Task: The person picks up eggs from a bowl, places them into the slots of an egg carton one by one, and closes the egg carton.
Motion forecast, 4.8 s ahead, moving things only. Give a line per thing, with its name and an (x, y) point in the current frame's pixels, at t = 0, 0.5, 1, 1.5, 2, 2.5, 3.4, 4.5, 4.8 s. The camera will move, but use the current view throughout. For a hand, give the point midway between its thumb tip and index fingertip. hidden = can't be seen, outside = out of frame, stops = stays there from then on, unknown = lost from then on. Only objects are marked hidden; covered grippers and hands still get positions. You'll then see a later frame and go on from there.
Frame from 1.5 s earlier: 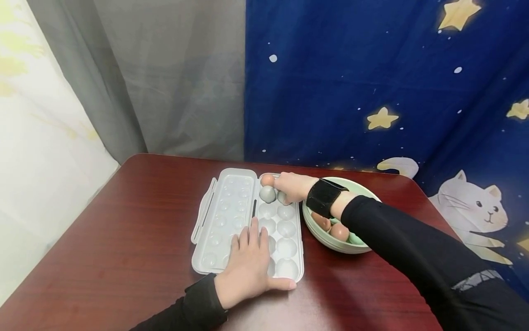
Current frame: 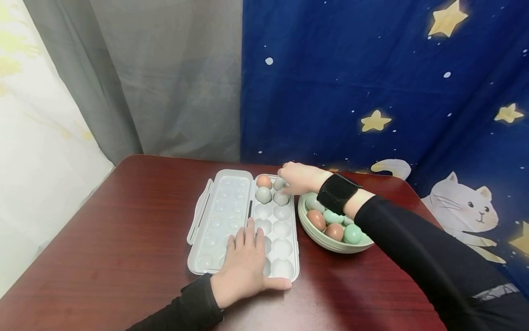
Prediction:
right hand: (288, 188) (300, 174) (317, 188) (335, 209) (360, 220) (360, 228) (355, 231) (350, 230) (349, 231)

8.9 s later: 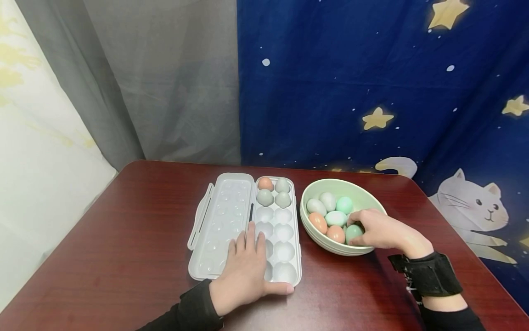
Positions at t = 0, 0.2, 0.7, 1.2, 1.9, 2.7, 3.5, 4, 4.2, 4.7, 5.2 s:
green egg: (354, 234) (354, 235) (354, 233) (354, 233) (354, 231) (353, 224) (349, 218) (334, 206) (321, 201) (286, 204) (268, 200)
right hand: (353, 237) (354, 238) (353, 236) (353, 235) (354, 234) (352, 226) (348, 221) (332, 209) (320, 205) (289, 211) (272, 204)

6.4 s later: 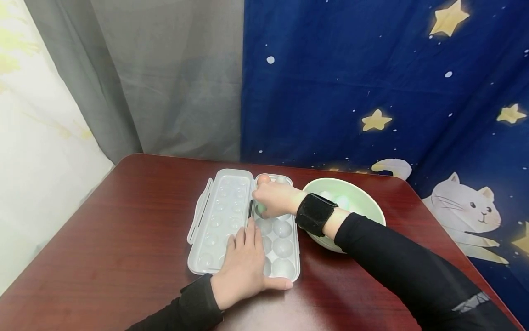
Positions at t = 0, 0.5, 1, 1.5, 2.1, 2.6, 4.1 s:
left hand: (277, 254) (277, 253) (277, 254) (276, 254) (277, 255) (278, 255) (247, 235)
right hand: (266, 209) (265, 211) (273, 202) (297, 200) (332, 220) (335, 228) (335, 232)

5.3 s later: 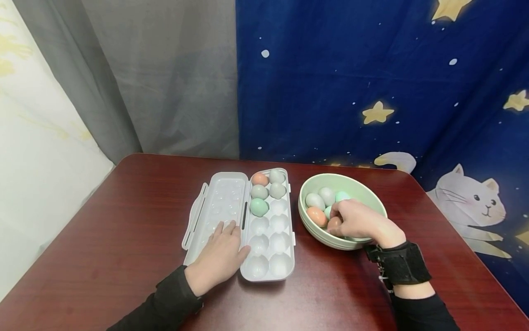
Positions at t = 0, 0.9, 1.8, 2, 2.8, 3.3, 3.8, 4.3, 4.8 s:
brown egg: (336, 226) (334, 211) (311, 200) (299, 196) (276, 203) (277, 208) stops
right hand: (336, 227) (332, 211) (312, 203) (300, 198) (285, 203) (286, 207) (286, 210) stops

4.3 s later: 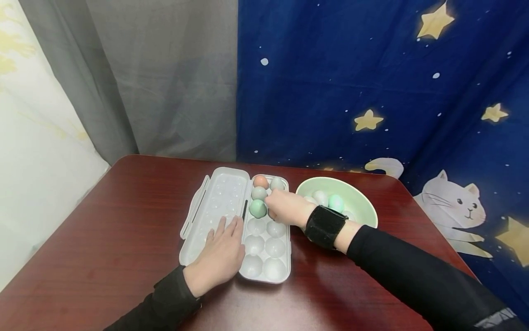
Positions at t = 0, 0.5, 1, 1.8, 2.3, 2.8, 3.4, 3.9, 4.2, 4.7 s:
right hand: (282, 213) (284, 215) (285, 207) (308, 190) (322, 198) (332, 212) (350, 215) (352, 221) (350, 223) (346, 226)

